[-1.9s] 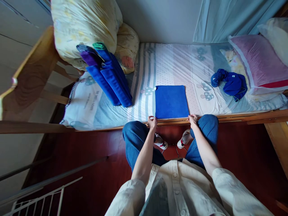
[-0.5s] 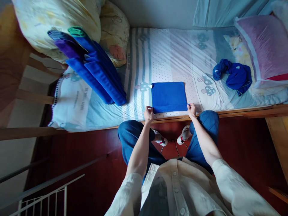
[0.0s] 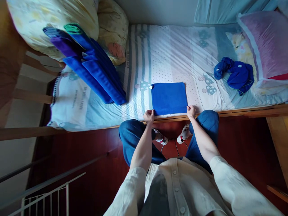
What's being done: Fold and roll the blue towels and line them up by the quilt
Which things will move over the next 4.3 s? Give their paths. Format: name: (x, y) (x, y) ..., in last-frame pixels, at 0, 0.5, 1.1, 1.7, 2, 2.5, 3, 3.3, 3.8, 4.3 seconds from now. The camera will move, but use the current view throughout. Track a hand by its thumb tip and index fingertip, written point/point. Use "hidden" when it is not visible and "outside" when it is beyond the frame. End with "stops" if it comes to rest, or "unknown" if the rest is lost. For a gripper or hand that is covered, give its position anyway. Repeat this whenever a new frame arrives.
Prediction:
right hand: (187, 106)/(186, 107) (186, 106)/(186, 107) (188, 105)/(188, 104) (183, 111)/(181, 106) (184, 108)/(182, 106) (186, 111)/(183, 109) (184, 104)/(184, 104) (183, 103)/(186, 107) (185, 106)/(188, 109) (184, 105)/(186, 108)

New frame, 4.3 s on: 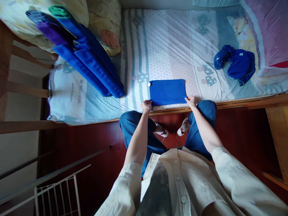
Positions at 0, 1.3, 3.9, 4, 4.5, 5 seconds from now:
left hand: (151, 101)/(151, 101) (154, 104)/(157, 99) (149, 102)/(150, 102) (149, 102)/(150, 102) (154, 104)/(153, 97) (153, 105)/(155, 98)
right hand: (184, 97)/(185, 99) (184, 101)/(181, 98) (183, 97)/(184, 99) (183, 97)/(184, 99) (182, 99)/(180, 94) (182, 100)/(178, 95)

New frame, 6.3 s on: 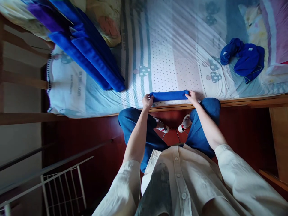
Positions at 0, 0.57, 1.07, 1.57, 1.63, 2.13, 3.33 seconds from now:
royal blue towel: (169, 96) (169, 96) (170, 96) (171, 93) (169, 92) (150, 89) (88, 70)
left hand: (152, 96)/(151, 95) (151, 96)/(150, 96) (154, 97)/(151, 96) (156, 90)/(155, 92) (156, 89)/(155, 90) (136, 86)/(134, 78) (113, 90)/(103, 87)

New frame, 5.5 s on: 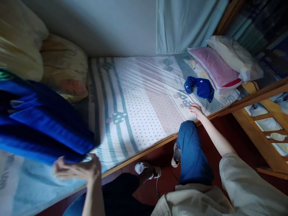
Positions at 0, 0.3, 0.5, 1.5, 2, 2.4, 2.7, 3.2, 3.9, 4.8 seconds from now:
blue towel with pink mark: (190, 85) (190, 85) (190, 85) (185, 85) (186, 86) (183, 100) (179, 118) (181, 145) (189, 163) (192, 155)
left hand: (99, 154)/(67, 144) (159, 134)/(158, 128) (160, 134)/(158, 128) (157, 133)/(156, 129) (156, 133)/(156, 129) (155, 133)/(155, 129) (157, 133)/(157, 125) (173, 161)/(178, 157) (158, 175)/(171, 156) (139, 177)/(152, 163)
right hand: (189, 106)/(190, 104) (190, 99)/(190, 96) (188, 94)/(188, 91) (187, 95)/(186, 94) (189, 93)/(187, 94) (176, 110)/(173, 110) (171, 134)/(169, 134) (184, 158)/(180, 164) (205, 148)/(197, 150) (213, 137)/(204, 138)

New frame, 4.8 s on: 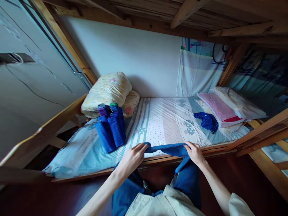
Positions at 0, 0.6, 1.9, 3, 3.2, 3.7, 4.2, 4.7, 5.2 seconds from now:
blue towel with pink mark: (167, 149) (145, 157) (158, 137) (164, 121) (162, 117) (162, 131) (163, 132) (160, 130) (160, 130)
left hand: (139, 151)/(147, 149) (118, 141)/(127, 138) unknown
right hand: (184, 144)/(181, 145) (183, 156)/(178, 155) (214, 128)/(212, 129) (200, 116)/(198, 116) (199, 117)/(197, 116) (191, 138)/(189, 138) (193, 142)/(191, 143) (178, 140)/(176, 137) (153, 143)/(151, 139)

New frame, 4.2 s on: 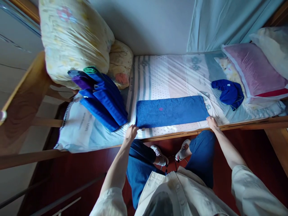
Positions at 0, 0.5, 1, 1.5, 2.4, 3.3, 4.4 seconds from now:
left hand: (137, 129)/(139, 130) (158, 120)/(158, 115) (163, 122)/(160, 116) (162, 122)/(160, 116) (163, 121)/(161, 115) (171, 113)/(169, 107) (170, 112)/(172, 107)
right hand: (208, 121)/(204, 120) (190, 118)/(188, 114) (161, 119)/(158, 115) (184, 114)/(180, 109) (182, 111)/(183, 105) (169, 115)/(169, 110) (168, 116)/(169, 110)

